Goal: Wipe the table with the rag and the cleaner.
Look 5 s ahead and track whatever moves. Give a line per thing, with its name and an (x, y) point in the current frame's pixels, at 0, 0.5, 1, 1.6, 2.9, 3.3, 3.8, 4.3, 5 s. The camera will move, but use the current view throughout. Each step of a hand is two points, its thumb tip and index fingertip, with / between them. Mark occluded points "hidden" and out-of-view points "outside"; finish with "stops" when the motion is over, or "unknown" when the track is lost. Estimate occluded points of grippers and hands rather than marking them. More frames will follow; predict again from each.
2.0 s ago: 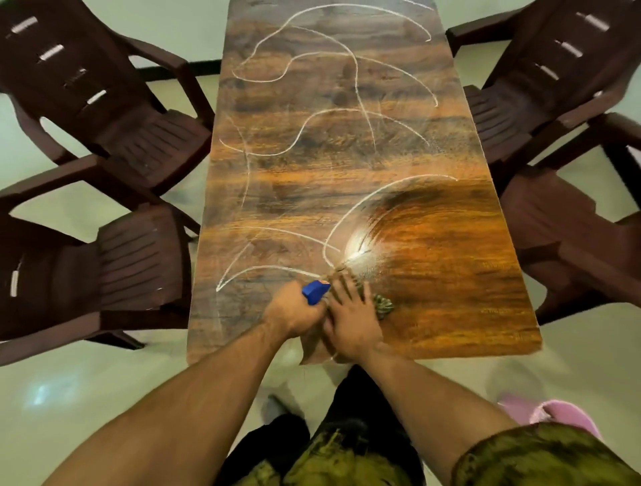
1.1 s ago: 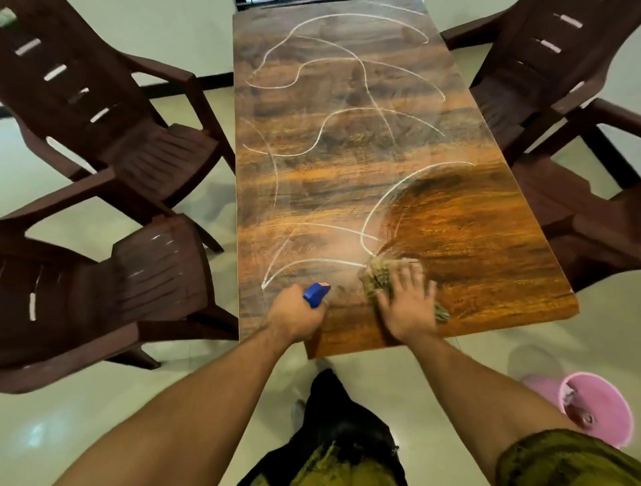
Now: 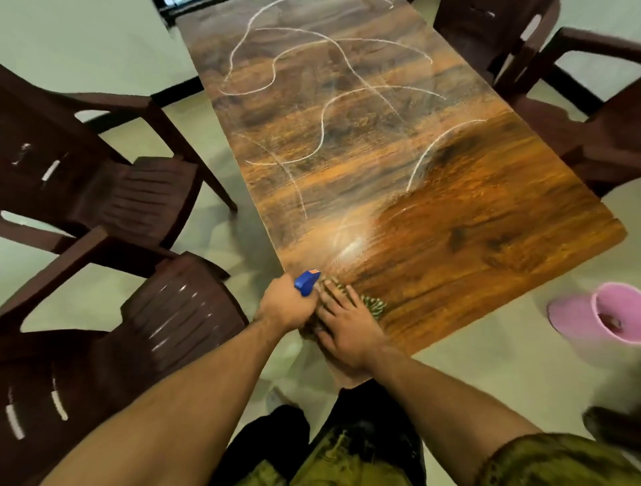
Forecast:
spray bottle with blue nozzle: (304, 286) (296, 327) (273, 270) (300, 195) (358, 136) (389, 114) (430, 86) (441, 51) (396, 62)
green checked rag: (349, 303) (338, 357) (317, 287) (298, 270) (386, 202) (428, 185) (461, 148) (506, 118) (397, 110)
left hand: (314, 290)/(298, 301) (305, 334)/(286, 342) (284, 276)/(272, 285) (303, 206)/(291, 211) (357, 149)/(346, 142) (388, 125)/(376, 119) (430, 95)/(420, 97) (443, 61)/(435, 55) (398, 70)/(389, 70)
right hand: (320, 331)/(314, 304) (309, 376)/(323, 339) (279, 291)/(293, 265) (294, 272)/(292, 251) (380, 180)/(407, 195) (420, 167)/(450, 182) (448, 126)/(479, 143) (496, 93)/(525, 109) (366, 94)/(385, 94)

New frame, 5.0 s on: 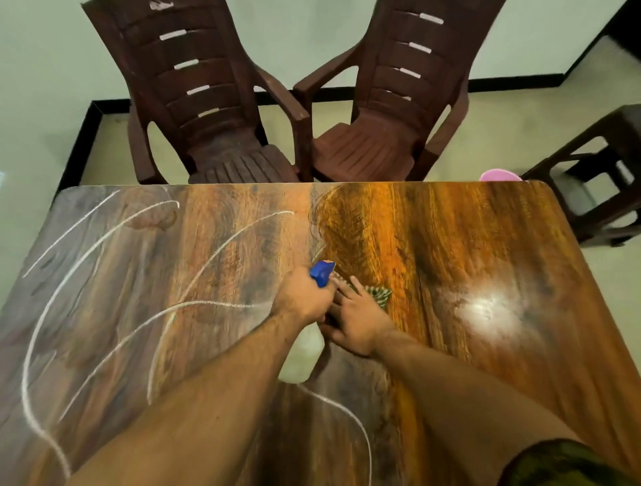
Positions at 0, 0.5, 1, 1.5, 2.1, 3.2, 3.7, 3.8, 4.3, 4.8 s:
spray bottle with blue nozzle: (319, 276) (331, 398) outside outside outside (232, 318) (245, 256) (247, 249) (242, 248) (218, 299)
green checked rag: (363, 299) (382, 420) outside outside outside (331, 303) (303, 244) (299, 245) (294, 206) (292, 291)
left hand: (332, 279)/(325, 289) (345, 408)/(336, 414) outside outside outside (243, 326)/(228, 337) (257, 262)/(250, 271) (261, 253)/(254, 263) (252, 257)/(246, 261) (230, 308)/(217, 313)
right hand: (322, 323)/(318, 292) (335, 441)/(347, 392) outside outside/(423, 474) outside (300, 298)/(331, 281) (274, 261)/(281, 230) (283, 259)/(279, 231) (278, 213)/(281, 190) (268, 287)/(292, 266)

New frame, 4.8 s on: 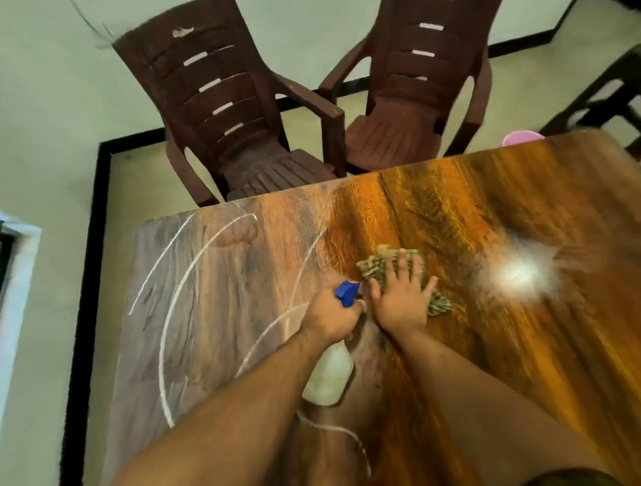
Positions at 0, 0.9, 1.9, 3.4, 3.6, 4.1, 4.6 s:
spray bottle with blue nozzle: (346, 296) outside (283, 368) (255, 246) (260, 291) (256, 470) outside
green checked rag: (399, 279) outside (338, 383) (316, 244) (317, 297) outside outside
left hand: (357, 303)/(351, 309) outside (294, 376)/(285, 385) (267, 253)/(255, 260) (273, 298)/(257, 308) outside outside
right hand: (376, 279)/(390, 254) outside (321, 393)/(319, 353) (289, 246)/(301, 224) (296, 313)/(302, 288) outside/(341, 448) outside

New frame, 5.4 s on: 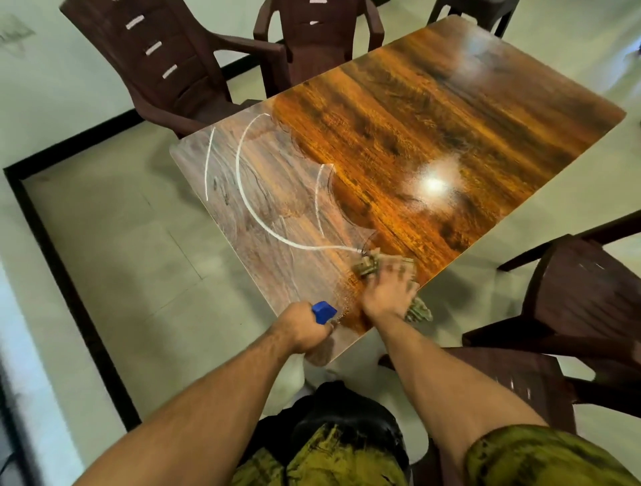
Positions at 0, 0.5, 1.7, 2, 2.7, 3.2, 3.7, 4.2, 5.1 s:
spray bottle with blue nozzle: (322, 314) (275, 326) (284, 218) (296, 192) (265, 135) (231, 105) (208, 93) (203, 113) (232, 226)
green checked rag: (391, 281) (331, 306) (359, 241) (349, 237) (314, 158) (267, 121) (261, 102) (234, 134) (273, 266)
left hand: (331, 325)/(318, 329) (283, 333)/(276, 345) (290, 226)/(276, 226) (300, 199)/(290, 198) (269, 142)/(259, 140) (235, 109)/(228, 114) (212, 99)/(203, 102) (210, 122)/(197, 119) (229, 240)/(226, 236)
right hand: (371, 274)/(382, 255) (306, 314)/(315, 284) (342, 227)/(367, 223) (332, 238)/(346, 220) (297, 151)/(319, 145) (249, 117)/(266, 111) (244, 97)/(262, 88) (208, 133)/(227, 125) (251, 262)/(283, 255)

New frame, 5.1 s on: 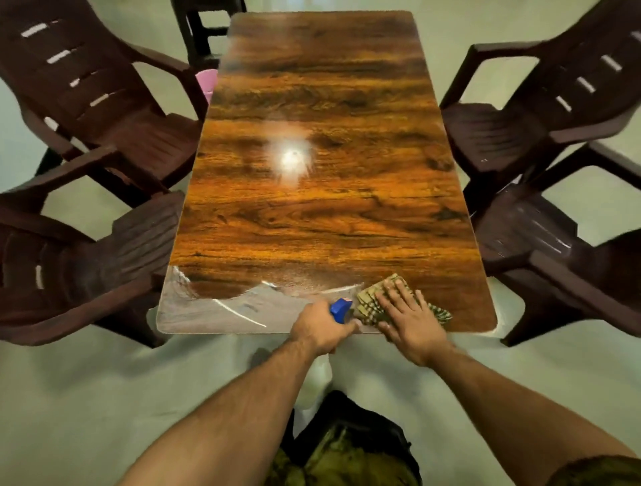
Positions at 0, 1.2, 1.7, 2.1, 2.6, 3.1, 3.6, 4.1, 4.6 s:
spray bottle with blue nozzle: (339, 313) (206, 319) (161, 323) (124, 319) (203, 318) (312, 360) (264, 348) (267, 312) (256, 286)
green checked rag: (395, 303) (256, 296) (233, 285) (180, 279) (275, 315) (428, 332) (286, 327) (288, 303) (279, 268)
left hand: (355, 323)/(343, 325) (218, 319)/(217, 324) (168, 327)/(165, 337) (135, 321)/(131, 333) (212, 323)/(203, 334) (319, 367)/(307, 376) (272, 350)/(265, 355) (273, 313)/(270, 312) (263, 284)/(262, 287)
right hand: (382, 320)/(381, 289) (234, 307)/(244, 278) (213, 293)/(224, 266) (167, 294)/(167, 268) (268, 345)/(260, 308) (409, 355)/(448, 339) (291, 331)/(282, 330) (288, 307)/(287, 295) (283, 273)/(280, 263)

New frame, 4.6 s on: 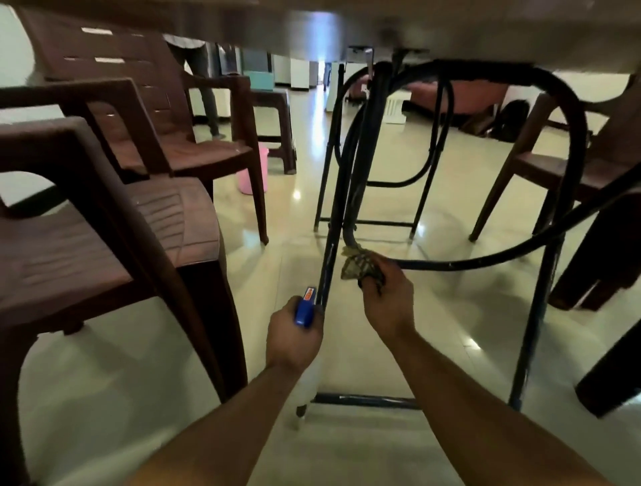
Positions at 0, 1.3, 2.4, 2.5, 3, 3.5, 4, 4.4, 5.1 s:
spray bottle with blue nozzle: (304, 312) (303, 323) (285, 393) (280, 396) (281, 398) (332, 400) (433, 433) (421, 428) (339, 419)
green checked rag: (361, 267) (325, 251) (307, 366) (314, 355) (326, 411) (390, 425) (479, 402) (435, 398) (415, 408)
left hand: (319, 309)/(316, 314) (316, 319)/(315, 326) (297, 389)/(293, 398) (291, 393)/(287, 404) (294, 395)/(290, 397) (341, 399)/(336, 409) (440, 439)/(434, 446) (428, 432)/(424, 444) (345, 423)/(340, 435)
right hand: (369, 278)/(364, 255) (344, 267)/(322, 242) (307, 393)/(294, 364) (309, 386)/(297, 349) (292, 438)/(281, 412) (399, 405)/(385, 403) (486, 421)/(469, 392) (440, 425)/(424, 387) (394, 419)/(408, 380)

